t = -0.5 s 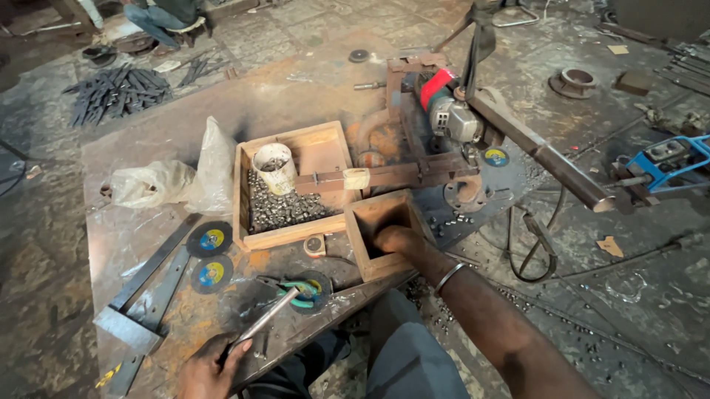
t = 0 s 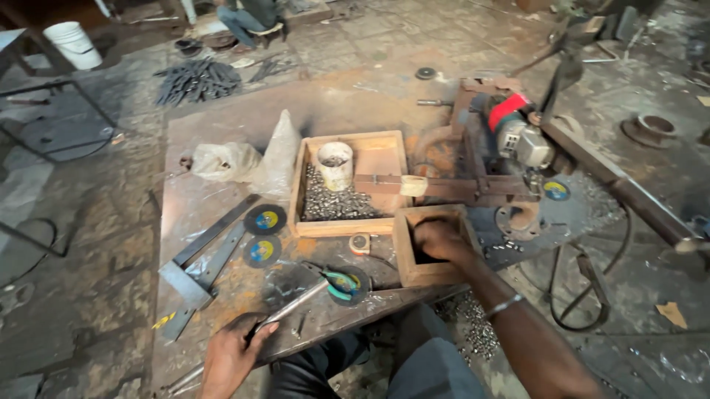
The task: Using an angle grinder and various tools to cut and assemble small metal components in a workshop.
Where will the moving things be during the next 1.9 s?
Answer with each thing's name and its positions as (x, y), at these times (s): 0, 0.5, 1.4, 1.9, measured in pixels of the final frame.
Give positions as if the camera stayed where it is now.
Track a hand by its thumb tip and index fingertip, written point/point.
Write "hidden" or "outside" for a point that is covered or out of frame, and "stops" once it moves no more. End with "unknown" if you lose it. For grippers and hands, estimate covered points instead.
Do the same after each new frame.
right hand: (424, 245)/(418, 243) (372, 249)/(363, 238) (339, 282)/(335, 272) (334, 283)/(341, 299)

